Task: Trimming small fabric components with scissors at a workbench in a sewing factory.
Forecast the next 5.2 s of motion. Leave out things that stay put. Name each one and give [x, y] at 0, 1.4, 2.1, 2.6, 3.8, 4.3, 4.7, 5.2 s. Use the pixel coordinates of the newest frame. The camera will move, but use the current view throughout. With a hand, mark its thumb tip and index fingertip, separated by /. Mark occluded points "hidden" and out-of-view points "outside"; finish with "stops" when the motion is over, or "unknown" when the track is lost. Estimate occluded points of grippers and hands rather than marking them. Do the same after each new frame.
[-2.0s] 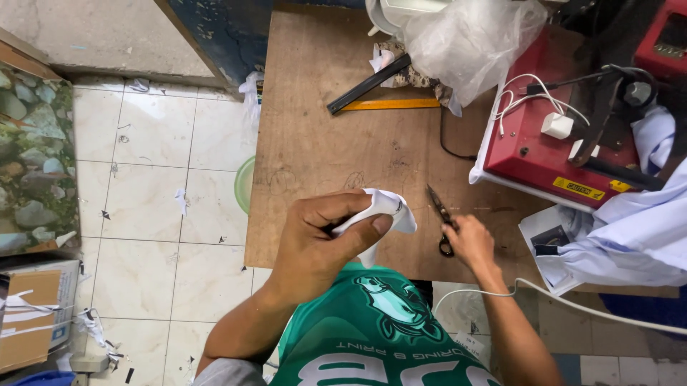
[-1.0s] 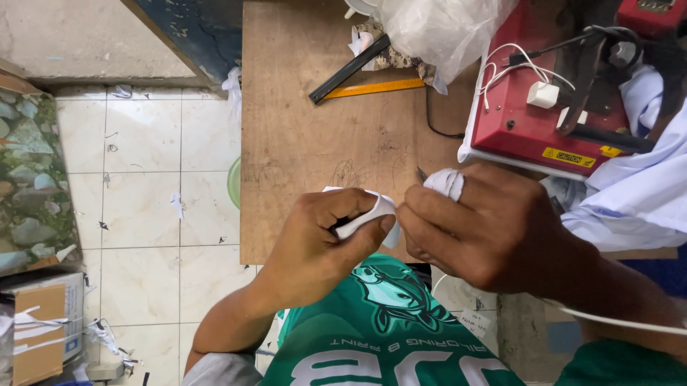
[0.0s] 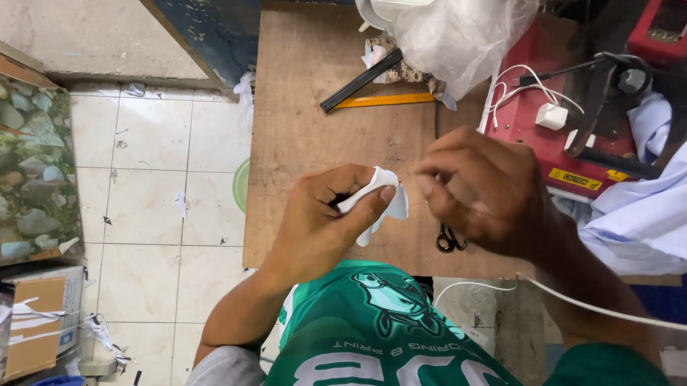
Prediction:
white fabric piece: [380, 198] [381, 209] [379, 218] [376, 231] [371, 205] [375, 206] [372, 204] [381, 203]
left hand: [391, 191]/[393, 204] [387, 210]/[393, 216] [386, 216]/[381, 234] [394, 256]/[398, 242] [389, 230]/[385, 234] [386, 229]/[380, 241] [389, 222]/[387, 241] [392, 219]/[388, 220]
right hand: [423, 173]/[426, 170] [431, 199]/[429, 201] [434, 177]/[444, 163] [404, 207]/[361, 182] [409, 214]/[417, 220] [416, 228]/[416, 218] [431, 206]/[437, 211] [403, 245]/[408, 208]

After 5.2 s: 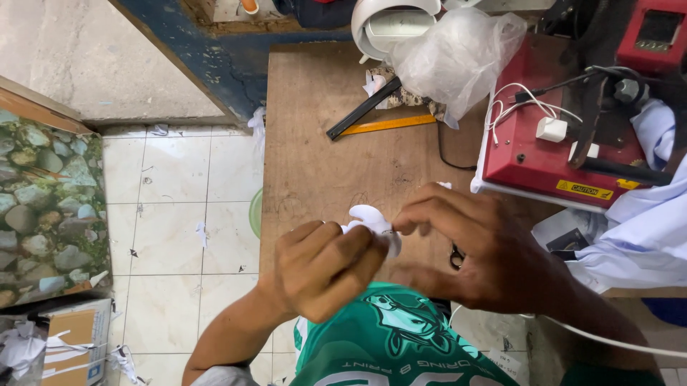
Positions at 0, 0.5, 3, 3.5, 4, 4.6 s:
white fabric piece: [370, 225] [389, 228] [427, 67] [425, 91] [424, 120] [371, 221]
left hand: [381, 239]/[378, 240] [371, 215]/[368, 238] outside/[144, 19] unknown
right hand: [393, 263]/[397, 228] [414, 199]/[407, 199] unknown

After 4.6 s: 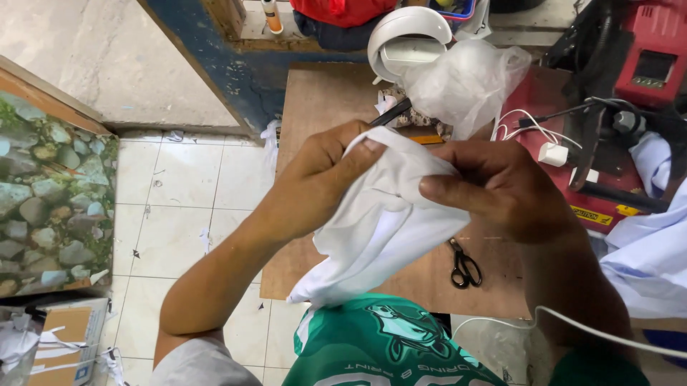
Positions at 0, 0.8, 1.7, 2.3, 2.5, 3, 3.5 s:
white fabric piece: [381, 214] [405, 219] [411, 213] [516, 271] [615, 346] outside outside
left hand: [380, 145]/[389, 160] [414, 233]/[390, 240] [424, 229]/[428, 229] [556, 283]/[544, 286] [651, 355]/[627, 351] outside outside
right hand: [428, 187]/[417, 180] [438, 207]/[434, 211] [417, 197]/[421, 204] [548, 286]/[524, 269] [652, 357]/[629, 369] outside outside

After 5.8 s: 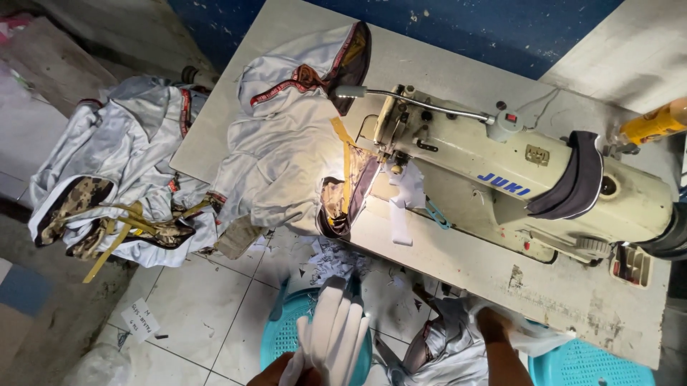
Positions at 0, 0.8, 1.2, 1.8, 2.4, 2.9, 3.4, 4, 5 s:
narrow yellow ruler: hidden hidden hidden [415, 314] outside hidden hidden hidden hidden

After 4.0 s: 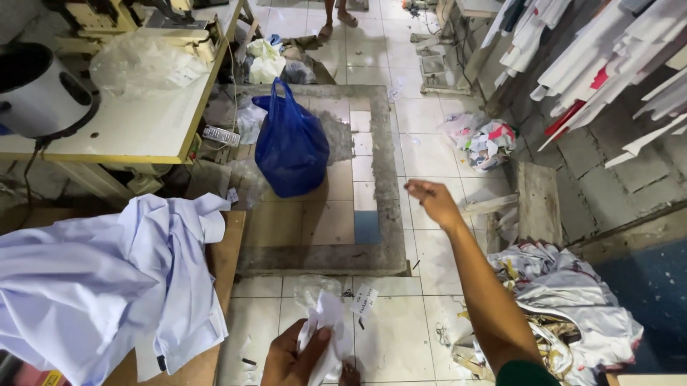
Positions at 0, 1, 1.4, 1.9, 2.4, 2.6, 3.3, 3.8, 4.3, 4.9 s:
white fabric piece: [325, 335] outside outside outside outside outside outside hidden outside outside
left hand: [329, 329]/[334, 340] outside outside outside outside outside unknown
right hand: [408, 186]/[406, 182] outside outside outside outside outside outside outside outside outside

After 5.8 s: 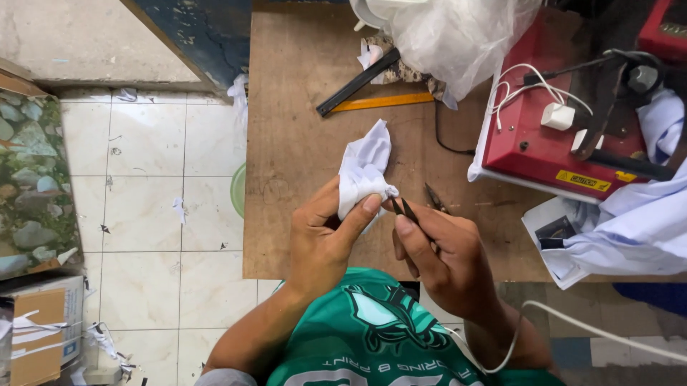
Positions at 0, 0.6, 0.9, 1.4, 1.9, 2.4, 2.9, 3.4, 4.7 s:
white fabric piece: [365, 177] [371, 177] [371, 179] [370, 184] [373, 184] [368, 187] [363, 187] stops
small teal thread snips: [407, 213] [414, 216] [411, 212] [413, 213] [440, 216] [440, 208] [439, 204] [441, 202] [404, 229]
left hand: [377, 199]/[387, 194] [391, 207]/[391, 189] [395, 210]/[396, 195] [394, 216]/[396, 201] [392, 217]/[394, 214] [380, 189]/[367, 226] [386, 198]/[369, 230] [380, 201]/[376, 224] [384, 218]/[383, 234]
right hand: [401, 222]/[387, 224] [414, 218]/[389, 214] [422, 216]/[394, 232] [416, 215]/[399, 232] [428, 212]/[413, 205] [408, 198]/[404, 199] [400, 204]/[404, 201] [405, 202]/[405, 200] [411, 234]/[386, 257]

